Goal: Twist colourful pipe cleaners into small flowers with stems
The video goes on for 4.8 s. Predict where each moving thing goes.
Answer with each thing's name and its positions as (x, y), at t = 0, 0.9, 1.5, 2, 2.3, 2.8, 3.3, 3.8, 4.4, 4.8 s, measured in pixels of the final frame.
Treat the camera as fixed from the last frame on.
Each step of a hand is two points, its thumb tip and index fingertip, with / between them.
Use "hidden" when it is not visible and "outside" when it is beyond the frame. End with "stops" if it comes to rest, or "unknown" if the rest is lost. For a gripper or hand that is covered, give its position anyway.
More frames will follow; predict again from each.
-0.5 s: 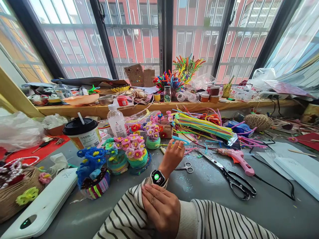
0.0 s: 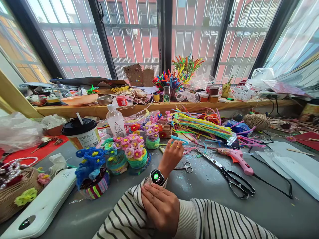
folded light blue pipe cleaners: (179, 139) (170, 138) (170, 138) (167, 137) (166, 136) (166, 136) (165, 135) (162, 137) stops
pink pipe cleaner: (189, 149) (189, 149) (189, 149) (189, 149) (189, 149) (189, 149) (189, 149) (189, 149) (180, 143) (181, 142)
short light blue pipe cleaner: hidden hidden (206, 146) (202, 119) (200, 122) hidden hidden hidden hidden hidden
left hand: (182, 150)/(182, 148) (175, 148)/(176, 146) (175, 148)/(178, 144) (174, 146)/(175, 141) (174, 145)/(174, 140) (174, 146)/(174, 140) (173, 146)/(174, 139) (172, 150)/(171, 144) (174, 149)/(173, 148) (172, 149)/(172, 147)
right hand: (149, 205)/(140, 196) (183, 148)/(185, 148) (210, 140)/(206, 139) (200, 122)/(199, 122) (201, 115)/(201, 115) (208, 134)/(205, 131) (193, 141)/(194, 140) (190, 142)/(189, 142) (191, 140)/(191, 140) (190, 139)/(189, 140)

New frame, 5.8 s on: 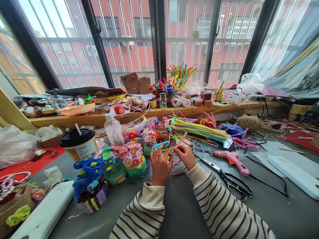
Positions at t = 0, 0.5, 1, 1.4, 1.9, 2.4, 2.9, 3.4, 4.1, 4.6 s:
pink pipe cleaner: (180, 142) (183, 144) (181, 148) (177, 143) (174, 142) (172, 146) (174, 152) (181, 143) (184, 145) (184, 147)
pink pipe cleaner: (177, 162) (177, 162) (177, 162) (177, 162) (177, 162) (175, 157) (176, 155) (182, 145) (185, 147) (187, 149)
left hand: (171, 155)/(171, 155) (174, 155)/(173, 156) (173, 155)/(173, 155) (170, 154)/(170, 155) (167, 154)/(167, 153) (165, 155)/(164, 155) (172, 156)/(171, 154) stops
right hand: (173, 148)/(174, 151) (180, 145)/(180, 147) (192, 139)/(192, 140) (197, 136)/(197, 138) (180, 156)/(181, 157) (181, 156)/(179, 155) (181, 152)/(179, 153) (174, 152)/(174, 154) (183, 144)/(183, 145) (199, 137)/(200, 138)

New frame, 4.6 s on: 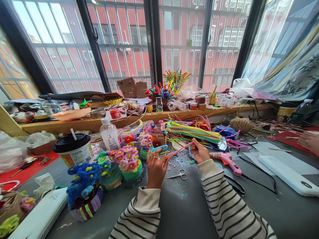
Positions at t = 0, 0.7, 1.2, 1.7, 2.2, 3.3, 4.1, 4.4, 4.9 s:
pink pipe cleaner: (180, 150) (174, 146) (176, 146) (177, 149) (176, 153) (168, 152) (170, 153) stops
pink pipe cleaner: (180, 151) (172, 155) (173, 152) (174, 151) (173, 155) (168, 155) (169, 157) (171, 157) (173, 154)
left hand: (168, 158)/(169, 158) (164, 157)/(164, 154) (166, 157)/(166, 155) (168, 159)/(170, 157) (168, 159)/(169, 156) (166, 157)/(165, 156) (166, 158)/(165, 151) stops
right hand: (194, 139)/(195, 140) (177, 154)/(179, 157) (183, 144)/(181, 151) (182, 145)/(182, 146) (180, 146)/(181, 152) (178, 152)/(174, 151) stops

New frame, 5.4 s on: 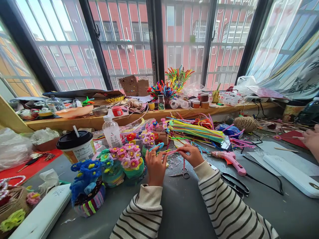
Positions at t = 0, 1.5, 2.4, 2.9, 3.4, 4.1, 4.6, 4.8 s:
folded light blue pipe cleaners: (157, 147) (164, 148) (167, 149) stops
pink pipe cleaner: (173, 152) (176, 149) (178, 148) (179, 152) (180, 153) (180, 154) (179, 154) (176, 154)
left hand: (167, 155)/(166, 154) (172, 158)/(172, 157) (175, 160)/(175, 159) (176, 161)/(176, 160) (177, 161)/(176, 160) (177, 161)/(178, 160) (175, 159)/(175, 156) (177, 161)/(176, 159)
right hand: (179, 152)/(176, 152) (181, 147)/(178, 144) (181, 145)/(176, 144) (183, 145)/(180, 146) (183, 146)/(182, 145) (183, 146)/(183, 145) (182, 146)/(181, 145) (180, 147)/(179, 147)

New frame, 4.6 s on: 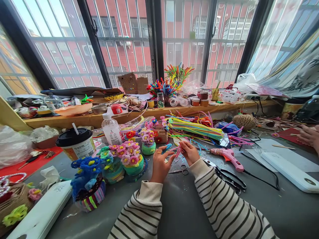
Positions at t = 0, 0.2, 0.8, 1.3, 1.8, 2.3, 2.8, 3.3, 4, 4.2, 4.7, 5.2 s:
folded light blue pipe cleaners: (167, 147) (168, 148) (160, 147) (159, 146) (158, 145) (159, 146) (159, 146) (160, 146) (158, 146) (159, 146) (158, 146) (163, 148)
pink pipe cleaner: (178, 151) (175, 152) (173, 151) (173, 150) (173, 151) (171, 152) (171, 151) (172, 150) (172, 151) stops
pink pipe cleaner: (178, 153) (176, 153) (173, 152) (173, 151) (173, 152) (172, 154) stops
left hand: (174, 156)/(174, 153) (176, 158)/(175, 156) (169, 154)/(167, 155) (168, 152)/(167, 151) (167, 152)/(166, 152) (167, 152)/(166, 153) (167, 153)/(166, 153) (167, 153)/(167, 153) (168, 152)/(166, 152) (168, 152)/(166, 152) (167, 152)/(166, 153) (172, 157)/(172, 154)
right hand: (182, 143)/(180, 143) (179, 144)/(178, 144) (179, 148)/(178, 148) (179, 148)/(179, 148) (176, 151)/(175, 151) (174, 151)/(171, 151) (175, 149)/(174, 152) (176, 148)/(174, 150) (176, 150)/(172, 151) (176, 151)/(172, 151) (175, 155)/(172, 152) (173, 155)/(173, 156)

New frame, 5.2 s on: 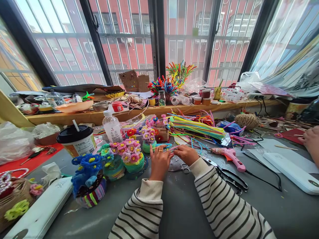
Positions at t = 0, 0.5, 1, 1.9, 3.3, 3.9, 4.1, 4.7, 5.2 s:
folded light blue pipe cleaners: (163, 146) (156, 144) (157, 143) (157, 143) (159, 144) (163, 145) (163, 145) (165, 143) (167, 144)
pink pipe cleaner: (171, 151) (164, 144) (164, 145) (165, 145) (169, 146) (169, 147) (169, 147) (176, 146) (174, 147)
pink pipe cleaner: (172, 153) (173, 148) (173, 148) (173, 148) (174, 148) (176, 147) (175, 147) (178, 145) (181, 143)
left hand: (172, 155)/(172, 152) (164, 150)/(164, 148) (164, 150)/(164, 149) (164, 150)/(163, 150) (165, 150)/(166, 149) (165, 151)/(166, 153) (164, 151)/(166, 152) (169, 150)/(171, 148) (170, 151)/(172, 148)
right hand: (174, 154)/(173, 154) (179, 145)/(181, 146) (180, 145)/(180, 145) (179, 146)/(178, 147) (180, 146)/(181, 146) (183, 146)/(182, 145) (183, 146)/(181, 145) (182, 142)/(181, 141) (189, 138)/(188, 140)

